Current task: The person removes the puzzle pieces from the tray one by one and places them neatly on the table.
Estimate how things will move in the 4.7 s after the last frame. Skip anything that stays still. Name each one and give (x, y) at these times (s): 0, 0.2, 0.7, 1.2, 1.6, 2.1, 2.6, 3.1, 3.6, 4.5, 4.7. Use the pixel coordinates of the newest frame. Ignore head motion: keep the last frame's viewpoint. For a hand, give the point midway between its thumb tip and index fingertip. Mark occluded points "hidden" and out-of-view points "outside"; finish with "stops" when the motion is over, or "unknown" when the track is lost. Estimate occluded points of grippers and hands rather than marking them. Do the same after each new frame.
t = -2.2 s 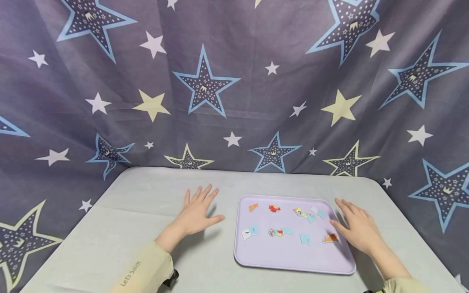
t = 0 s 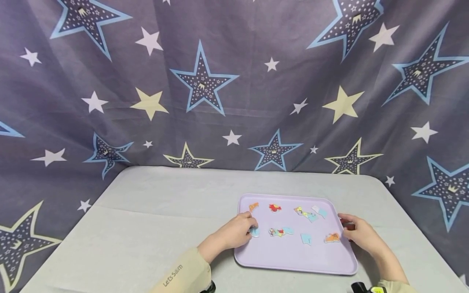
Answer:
white and blue puzzle piece: (254, 232) (254, 232) (252, 230) (242, 219) (234, 210) (227, 208) (223, 207) stops
left hand: (249, 230) (249, 230) (246, 228) (237, 217) (229, 209) (222, 207) (219, 206) (219, 206) (223, 204) (260, 220) (265, 228)

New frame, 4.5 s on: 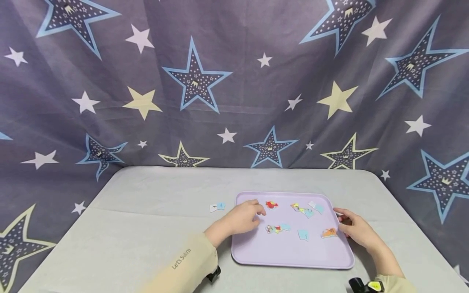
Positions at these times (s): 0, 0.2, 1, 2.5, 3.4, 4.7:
multicolored cartoon puzzle piece: (278, 229) (278, 229) (280, 229) (271, 223) (236, 212) (196, 208)
left hand: (256, 217) (261, 225) (270, 228) (261, 222) (229, 212) (189, 208)

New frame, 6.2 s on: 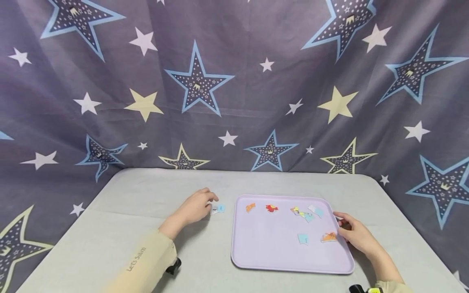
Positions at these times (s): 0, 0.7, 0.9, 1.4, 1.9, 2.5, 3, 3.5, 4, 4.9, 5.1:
orange puzzle piece: (251, 207) (251, 207) (251, 207) (253, 207) (253, 209) (254, 212) (255, 212) (253, 213) (237, 208) (198, 206) (191, 206)
left hand: (210, 202) (247, 205) (249, 206) (249, 207) (251, 209) (250, 212) (252, 211) (249, 214) (235, 209) (197, 207) (189, 206)

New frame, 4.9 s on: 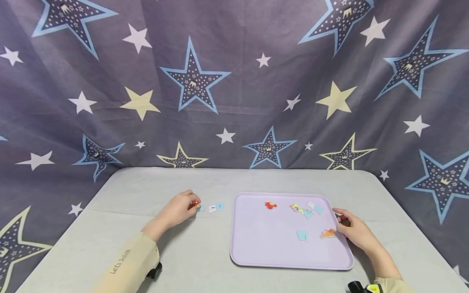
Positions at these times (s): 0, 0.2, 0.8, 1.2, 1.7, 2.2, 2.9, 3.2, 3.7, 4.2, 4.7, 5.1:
orange puzzle piece: (196, 204) (189, 205) (177, 207) stops
left hand: (195, 205) (187, 205) (174, 205) (175, 208) (175, 207) (202, 204) (251, 208) (268, 214) (289, 228) (297, 235) stops

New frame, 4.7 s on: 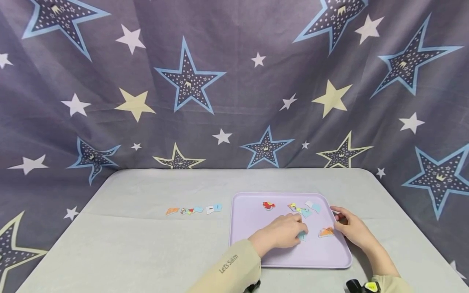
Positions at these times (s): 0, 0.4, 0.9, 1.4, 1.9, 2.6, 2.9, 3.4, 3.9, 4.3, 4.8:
light blue puzzle piece: (301, 236) (301, 236) (300, 237) (298, 236) (288, 231) (264, 221) (247, 216) (214, 212) (189, 211) (180, 213) (167, 212)
left hand: (298, 237) (296, 236) (295, 236) (292, 236) (283, 230) (261, 220) (245, 215) (212, 210) (187, 208) (177, 210) (165, 210)

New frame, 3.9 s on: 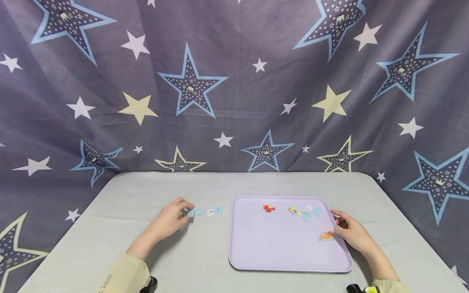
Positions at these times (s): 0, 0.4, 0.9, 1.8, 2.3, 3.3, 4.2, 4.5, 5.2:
light blue puzzle piece: (190, 213) (181, 215) (168, 215) (163, 215) stops
left hand: (188, 211) (178, 212) (166, 213) (159, 213) (160, 212) (221, 204) (259, 210) (266, 210) (264, 216)

